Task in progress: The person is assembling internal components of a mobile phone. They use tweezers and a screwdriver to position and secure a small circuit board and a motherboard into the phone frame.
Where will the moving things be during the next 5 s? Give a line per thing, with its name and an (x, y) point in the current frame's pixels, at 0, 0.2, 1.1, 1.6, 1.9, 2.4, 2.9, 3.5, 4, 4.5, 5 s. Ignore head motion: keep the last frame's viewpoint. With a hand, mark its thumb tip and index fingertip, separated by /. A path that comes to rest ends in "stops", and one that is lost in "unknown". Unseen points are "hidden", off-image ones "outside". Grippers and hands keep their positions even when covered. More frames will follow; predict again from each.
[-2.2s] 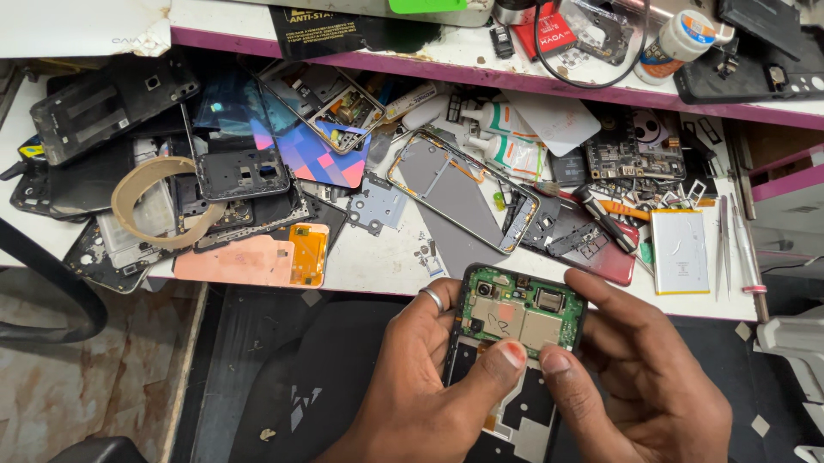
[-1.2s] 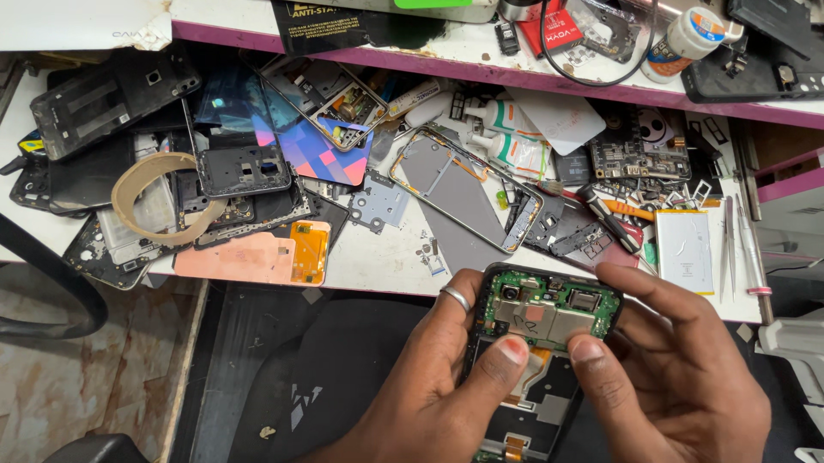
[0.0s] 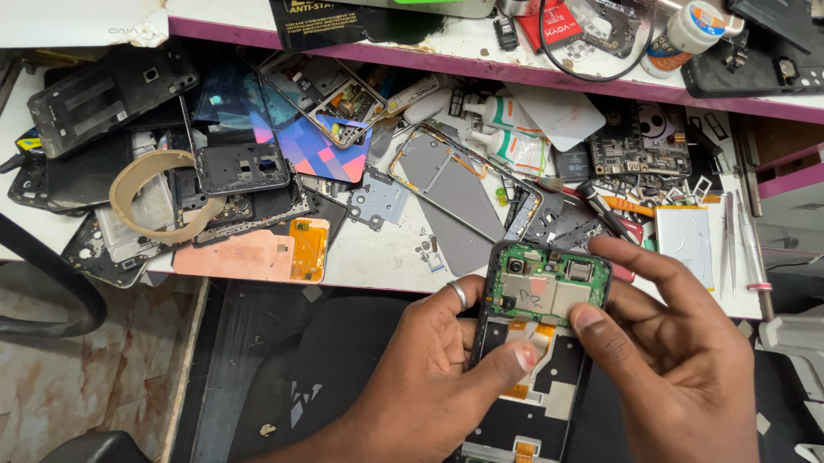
opened phone frame with green motherboard: (537, 356) (528, 349) (515, 326) (520, 330) (517, 332) (498, 341) (506, 374) (486, 370) (492, 367) (497, 368) (508, 355)
metal tweezers: (727, 239) (727, 239) (727, 239) (727, 239) (727, 239) (727, 239) (727, 239) (727, 239) (726, 240) (823, 209) (642, 304)
left hand: (530, 347)/(530, 300) (511, 328)/(519, 290) (502, 330)/(507, 282) (512, 352)/(507, 285) (516, 346)/(509, 279) (491, 300)/(519, 295) (510, 323)/(527, 313) (487, 306)/(496, 302) (483, 303)/(500, 294) (488, 304)/(506, 292) (489, 298)/(502, 289)
right hand: (585, 311)/(600, 243) (570, 309)/(587, 249) (544, 329)/(553, 297) (536, 335)/(540, 326) (532, 336)/(533, 326) (509, 345)/(520, 325) (561, 318)/(558, 293) (622, 260)/(622, 246) (722, 247)/(735, 249) (808, 207)/(809, 218) (622, 293)/(615, 293)

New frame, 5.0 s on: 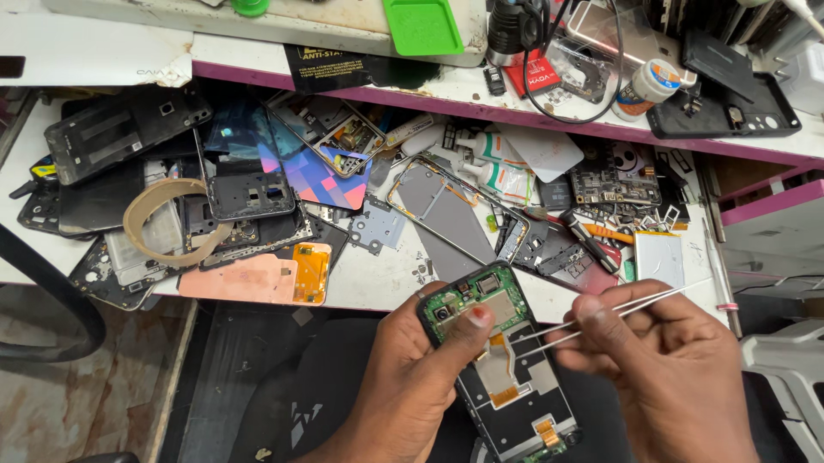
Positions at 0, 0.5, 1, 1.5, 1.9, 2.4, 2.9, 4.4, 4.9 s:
opened phone frame with green motherboard: (498, 364) (501, 366) (504, 380) (490, 375) (485, 373) (469, 365) (476, 377) (474, 368) (476, 368)
metal tweezers: (613, 315) (621, 314) (616, 311) (540, 365) (522, 372) (566, 428) (547, 365) stops
left hand: (481, 312)/(492, 304) (489, 316)/(492, 315) (504, 332)/(506, 327) (484, 315)/(491, 310) (480, 308)/(483, 316) (457, 295)/(469, 292) (476, 306)/(479, 320) stops
right hand: (597, 309)/(591, 309) (600, 301)/(594, 309) (624, 287)/(595, 298) (514, 394)/(508, 360) (511, 395)/(513, 383) (531, 422)/(531, 413) (509, 382)/(506, 356) (508, 360)/(509, 331) (506, 354)/(507, 324)

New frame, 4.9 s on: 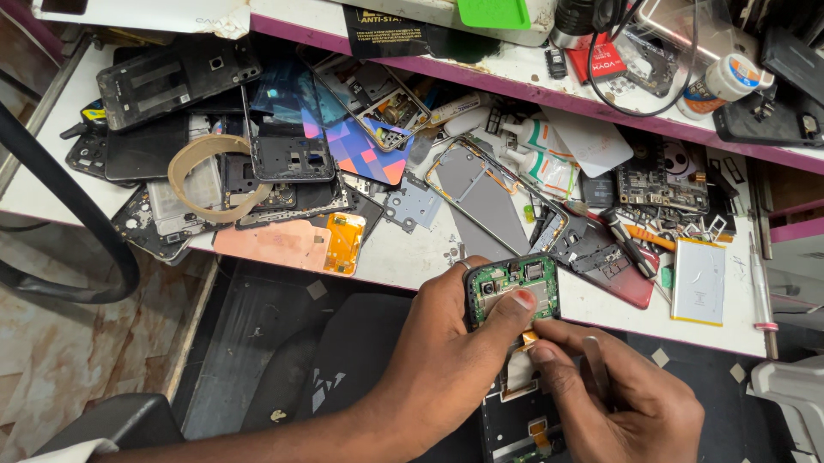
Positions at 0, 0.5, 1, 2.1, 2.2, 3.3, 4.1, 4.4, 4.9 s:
opened phone frame with green motherboard: (519, 360) (528, 357) (533, 345) (522, 353) (521, 353) (518, 360) (526, 360) (521, 360) (516, 364)
metal tweezers: (597, 368) (610, 362) (593, 373) (585, 351) (585, 353) (554, 377) (591, 365) (564, 363) (556, 366)
left hand: (530, 297)/(520, 309) (527, 320)/(525, 313) (525, 311)/(531, 285) (509, 295)/(519, 299) (509, 296)/(519, 299) (513, 301)/(506, 313) (517, 294)/(519, 302) (511, 299)/(510, 307) (512, 299)/(509, 312)
right hand: (543, 350)/(546, 320) (551, 348)/(563, 326) (509, 372)/(555, 326) (545, 343)/(549, 314) (544, 343)/(545, 313) (561, 376)/(535, 333) (528, 357)/(554, 328) (517, 353)/(533, 329) (530, 354)/(525, 328)

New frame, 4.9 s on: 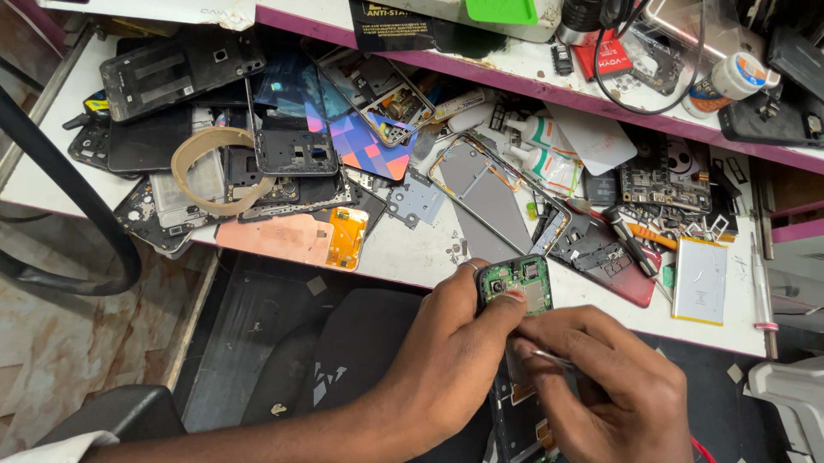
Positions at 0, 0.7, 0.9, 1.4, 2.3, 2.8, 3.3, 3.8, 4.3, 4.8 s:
opened phone frame with green motherboard: (520, 360) (510, 364) (508, 366) (532, 368) (521, 375) (531, 374) (533, 371) (538, 366) (530, 363) (534, 359)
metal tweezers: (560, 363) (538, 372) (525, 381) (619, 308) (578, 315) (585, 322) (587, 323) hidden hidden hidden
left hand: (517, 295)/(514, 308) (504, 289)/(506, 303) (500, 296)/(497, 306) (520, 289)/(527, 302) (526, 297)/(533, 305) (529, 294)/(534, 305) (537, 302)/(541, 303) (540, 338)/(541, 292) (527, 333)/(532, 286) (529, 335)/(538, 287)
right hand: (534, 351)/(529, 324) (532, 365)/(516, 331) (530, 377)/(510, 340) (573, 324)/(578, 292) (508, 392)/(547, 301) (534, 344)/(522, 301) (537, 353)/(529, 288) (542, 340)/(529, 291) (514, 378)/(522, 290) (528, 382)/(524, 285)

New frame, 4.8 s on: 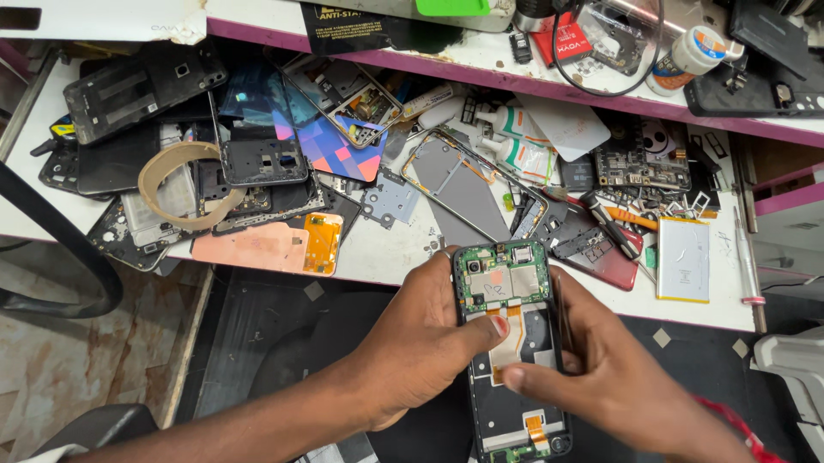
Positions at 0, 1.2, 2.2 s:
right hand: (508, 373)/(502, 276) (515, 316)/(501, 275) (515, 313)/(501, 274)

